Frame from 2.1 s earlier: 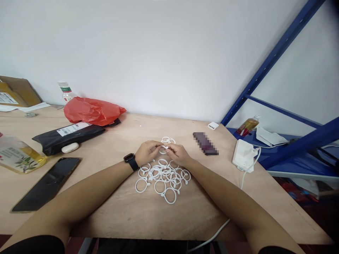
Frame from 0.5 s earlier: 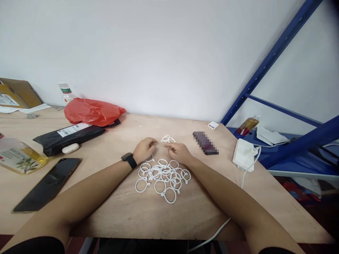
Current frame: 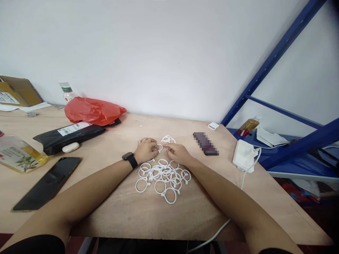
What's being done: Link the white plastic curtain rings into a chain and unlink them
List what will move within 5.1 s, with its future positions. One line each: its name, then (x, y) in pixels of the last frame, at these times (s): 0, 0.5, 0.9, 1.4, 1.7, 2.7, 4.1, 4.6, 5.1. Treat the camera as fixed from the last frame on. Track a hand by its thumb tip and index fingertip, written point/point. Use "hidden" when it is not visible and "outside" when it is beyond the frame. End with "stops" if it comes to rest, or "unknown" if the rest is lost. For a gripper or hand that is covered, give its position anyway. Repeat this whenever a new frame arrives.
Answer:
white plastic curtain ring: (158, 148) (164, 150) (165, 153) (166, 156) (166, 151) (168, 141) (167, 140) (167, 140) hidden
white plastic curtain ring: (163, 162) (163, 162) (163, 162) (163, 162) (163, 162) (165, 157) (165, 148) (167, 152) (168, 141)
left hand: (157, 150)/(158, 150) (163, 150)/(164, 151) (165, 153)/(165, 154) (166, 155)/(166, 156) (165, 154)/(166, 152) (166, 157)/(164, 160) (164, 149)/(167, 151) (166, 154)/(165, 156) (157, 142)/(159, 142)
right hand: (168, 151)/(162, 146) (167, 152)/(162, 148) (169, 153)/(165, 153) (171, 153)/(166, 156) (171, 151)/(166, 152) (172, 145)/(167, 143) (170, 148)/(167, 146) (173, 150)/(168, 153) (172, 144)/(168, 139)

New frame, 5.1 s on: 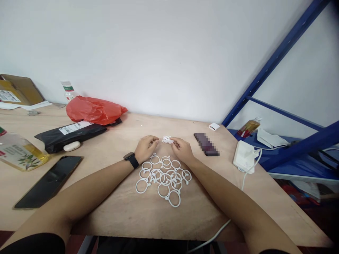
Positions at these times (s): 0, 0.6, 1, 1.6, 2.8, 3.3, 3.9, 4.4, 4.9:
white plastic curtain ring: (155, 159) (160, 156) (161, 150) (165, 150) (165, 144) (165, 144) hidden hidden hidden
white plastic curtain ring: hidden (172, 157) hidden hidden (171, 154) (171, 154) (166, 147) (167, 151) (168, 151)
left hand: (158, 142)/(160, 142) (160, 153)/(161, 153) (161, 146)/(161, 146) (164, 149)/(162, 148) (161, 146)/(161, 142) (163, 150)/(163, 150) (164, 149)/(163, 152) (166, 155)/(162, 158) (166, 154)/(163, 158)
right hand: (173, 144)/(169, 139) (172, 146)/(167, 144) (167, 152)/(164, 149) (169, 150)/(166, 149) (173, 153)/(167, 152) (172, 153)/(169, 153) (169, 148)/(166, 143) (170, 150)/(167, 149) (172, 150)/(165, 147)

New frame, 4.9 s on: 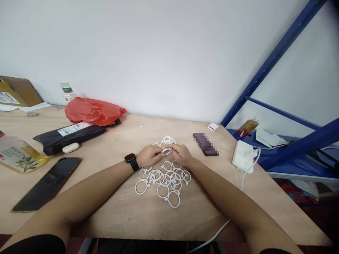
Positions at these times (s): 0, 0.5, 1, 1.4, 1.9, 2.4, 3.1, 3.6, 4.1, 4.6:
white plastic curtain ring: (167, 151) (167, 152) (168, 142) hidden hidden hidden hidden hidden hidden hidden
white plastic curtain ring: (167, 166) (167, 166) (167, 166) (165, 150) (164, 150) (162, 151) (161, 151) (163, 152) (163, 145) (165, 144)
left hand: (165, 155)/(162, 158) (165, 157)/(163, 160) (166, 166)/(167, 162) (165, 154)/(165, 155) (163, 152)/(165, 147) (157, 150)/(163, 151) (158, 152)/(164, 152) (157, 150)/(164, 152) (155, 143)/(160, 137) (155, 139)/(158, 139)
right hand: (171, 150)/(165, 148) (172, 151)/(166, 153) (173, 146)/(165, 142) (169, 149)/(165, 147) (167, 149)/(166, 151) (164, 154)/(164, 155) (164, 154)/(164, 155) (163, 156)/(165, 157) (166, 148)/(165, 143) (157, 160)/(152, 155)

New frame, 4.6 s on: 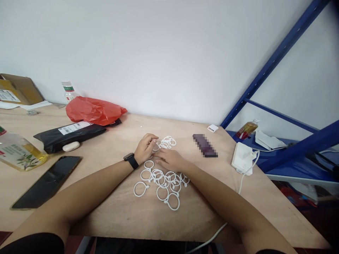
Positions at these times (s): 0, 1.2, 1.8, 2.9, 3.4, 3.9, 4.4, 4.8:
white plastic curtain ring: (157, 155) (159, 150) (160, 150) (163, 145) hidden hidden hidden hidden
white plastic curtain ring: (149, 164) (149, 164) (149, 164) (156, 156) (162, 148) (161, 149) (159, 151) (157, 153)
left hand: (155, 139)/(159, 139) (156, 146)/(162, 143) (156, 148)/(163, 149) (158, 143)/(162, 145) (159, 147)/(164, 144) (157, 148)/(163, 147) (155, 148)/(163, 149) (155, 143)/(161, 138)
right hand: (157, 160)/(152, 156) (162, 154)/(158, 148) (162, 154)/(159, 155) (159, 156)/(159, 158) (166, 146)/(166, 149) (165, 147)/(165, 150) (161, 153)/(162, 155) (162, 153)/(161, 151)

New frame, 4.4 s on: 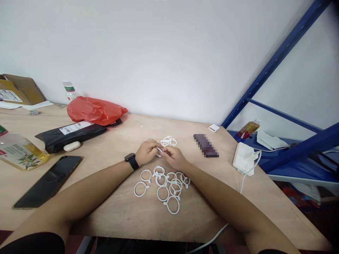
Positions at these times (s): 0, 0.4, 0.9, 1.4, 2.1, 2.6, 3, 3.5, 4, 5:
white plastic curtain ring: (159, 171) (159, 171) (159, 171) (164, 149) (162, 147) (161, 149) (160, 150) (163, 149) (163, 149) hidden
white plastic curtain ring: (146, 175) (146, 175) (146, 175) (146, 175) (146, 175) (146, 175) (146, 175) (146, 175) (152, 170) (163, 148)
left hand: (155, 148)/(163, 149) (155, 143)/(161, 138) (158, 143)/(162, 141) (164, 152)/(165, 144) (157, 145)/(164, 142) (156, 147)/(163, 146) (156, 147)/(164, 146) (159, 148)/(164, 145) (160, 144)/(163, 145) (161, 149)/(164, 148)
right hand: (161, 153)/(162, 155) (162, 153)/(161, 151) (158, 168)/(159, 169) (167, 147)/(164, 144) (164, 150)/(163, 149) (162, 152)/(162, 153) (162, 154)/(162, 153) (155, 168)/(149, 168) (157, 173)/(154, 170) (165, 146)/(166, 150)

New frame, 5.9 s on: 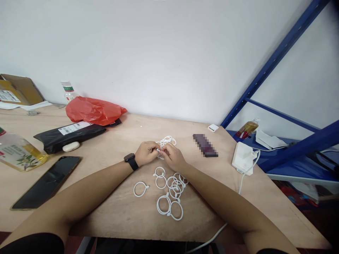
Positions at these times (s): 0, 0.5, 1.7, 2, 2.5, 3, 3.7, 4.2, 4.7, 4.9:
white plastic curtain ring: (139, 189) (139, 189) (162, 147) (163, 147) (164, 148) (158, 143) hidden hidden hidden hidden
white plastic curtain ring: (160, 182) (160, 182) (160, 182) (160, 182) (160, 182) (160, 182) (162, 151) (161, 148) (159, 150) (159, 150)
left hand: (156, 150)/(160, 152) (158, 145)/(162, 140) (160, 145)/(162, 147) (160, 145)/(161, 147) (161, 148)/(164, 149) (159, 143)/(159, 144) (159, 148)/(163, 146) (157, 146)/(162, 145) (155, 148)/(162, 149) (155, 147)/(162, 146)
right hand: (160, 151)/(161, 153) (151, 175)/(148, 173) (165, 147)/(163, 144) (166, 147)/(162, 147) (169, 148)/(164, 149) (163, 155)/(159, 152) (164, 148)/(163, 148) (163, 149)/(163, 147) (160, 153)/(161, 153) (160, 154)/(161, 154)

